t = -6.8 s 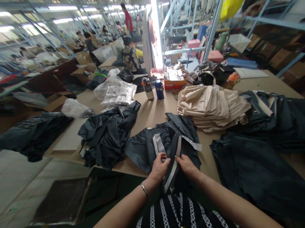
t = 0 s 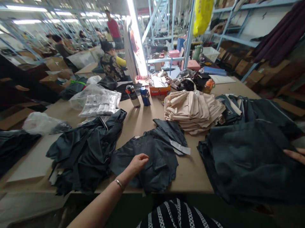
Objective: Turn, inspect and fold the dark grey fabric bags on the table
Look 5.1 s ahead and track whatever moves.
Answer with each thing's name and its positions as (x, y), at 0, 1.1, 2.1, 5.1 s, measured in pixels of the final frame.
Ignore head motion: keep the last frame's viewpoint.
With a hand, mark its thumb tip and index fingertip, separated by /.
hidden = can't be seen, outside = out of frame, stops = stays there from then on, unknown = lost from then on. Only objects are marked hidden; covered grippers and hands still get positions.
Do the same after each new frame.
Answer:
dark grey fabric bag: (253, 161) (247, 166) (247, 166) hidden
dark grey fabric bag: (172, 133) (177, 135) (177, 154) (239, 165)
left hand: (149, 160)/(149, 160) (149, 169)/(151, 167) (174, 151)/(173, 147) (140, 165)/(138, 163)
right hand: (287, 153)/(288, 151) (183, 149)/(180, 148) (189, 161)/(182, 156) (206, 151)/(202, 147)

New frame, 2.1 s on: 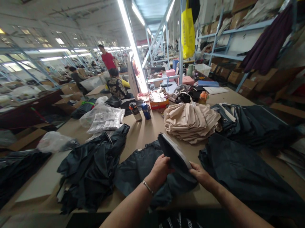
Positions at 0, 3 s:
dark grey fabric bag: (177, 163) (243, 174)
dark grey fabric bag: (149, 166) (158, 171)
left hand: (173, 160)/(172, 156) (143, 178)/(140, 176)
right hand: (188, 170)/(181, 165) (202, 158)/(198, 154)

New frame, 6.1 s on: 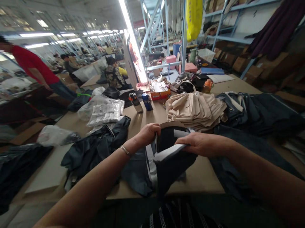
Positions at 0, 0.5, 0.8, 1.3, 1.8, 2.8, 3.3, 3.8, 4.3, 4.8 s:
dark grey fabric bag: (173, 158) (206, 153) (229, 159) (229, 159) (229, 159) (229, 159) (229, 159) (229, 159) (229, 159) hidden
dark grey fabric bag: hidden (152, 171) (163, 158) (165, 157) (159, 167) (176, 162) (170, 179) (168, 175) (158, 176) (196, 139)
left hand: (156, 136)/(160, 139) (162, 134)/(163, 132) (151, 161)/(148, 162) (152, 168)/(154, 165) (158, 157)/(158, 161) (182, 188)/(183, 180) (147, 152)/(150, 149) (143, 141)/(148, 144) (152, 136)/(151, 138) (156, 136)/(158, 134)
right hand: (184, 152)/(183, 155) (209, 132)/(208, 130) unknown

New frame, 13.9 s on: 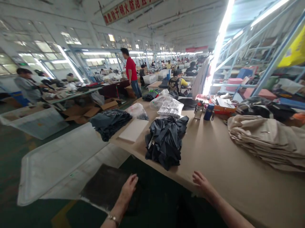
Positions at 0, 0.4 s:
left hand: (137, 180)/(136, 178) (151, 140)/(151, 141)

